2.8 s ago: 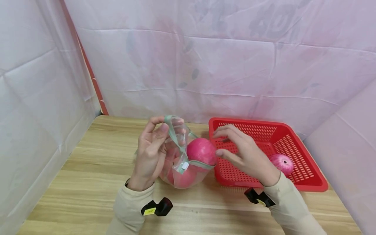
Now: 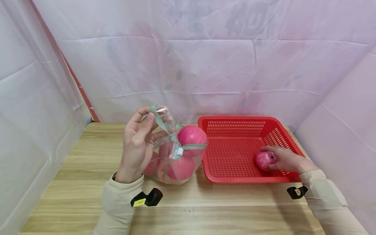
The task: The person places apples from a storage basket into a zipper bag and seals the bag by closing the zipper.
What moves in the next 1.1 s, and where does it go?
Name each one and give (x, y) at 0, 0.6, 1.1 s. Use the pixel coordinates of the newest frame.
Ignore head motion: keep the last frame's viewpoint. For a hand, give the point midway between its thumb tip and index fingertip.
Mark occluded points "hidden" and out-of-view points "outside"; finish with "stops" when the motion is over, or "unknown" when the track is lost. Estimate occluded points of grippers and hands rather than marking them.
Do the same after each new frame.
streaked pink apple: (266, 160) (266, 159) (268, 152)
right hand: (271, 161) (271, 160) (272, 153)

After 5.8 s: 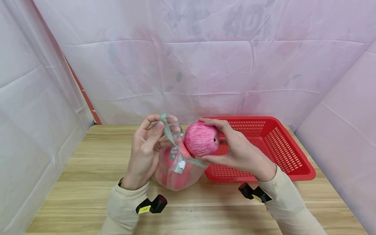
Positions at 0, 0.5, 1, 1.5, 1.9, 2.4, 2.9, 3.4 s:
streaked pink apple: (201, 139) (196, 142) (193, 140) (190, 138) (186, 141) (181, 155) (185, 161) (186, 165)
right hand: (210, 143) (204, 148) (207, 149) (203, 148) (200, 150) (197, 157) (206, 147) (207, 140)

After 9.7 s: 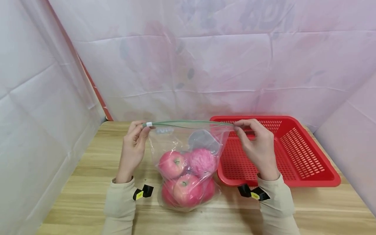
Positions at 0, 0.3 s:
left hand: (156, 129) (164, 132)

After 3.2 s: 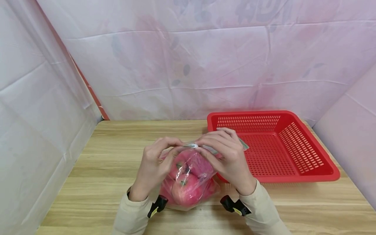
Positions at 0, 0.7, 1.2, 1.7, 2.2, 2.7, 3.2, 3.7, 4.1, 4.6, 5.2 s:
left hand: (190, 150) (186, 147) (184, 146) (181, 145) (179, 144) (176, 143) (174, 142) (173, 142) (172, 141) (170, 141) (168, 140)

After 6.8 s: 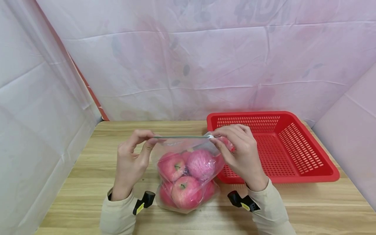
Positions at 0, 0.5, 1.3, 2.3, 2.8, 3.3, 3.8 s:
left hand: (161, 139) (159, 138) (155, 137) (151, 136) (149, 135) stops
right hand: (217, 138) (219, 137) (222, 136) (227, 134) (228, 133) (233, 131) (236, 130)

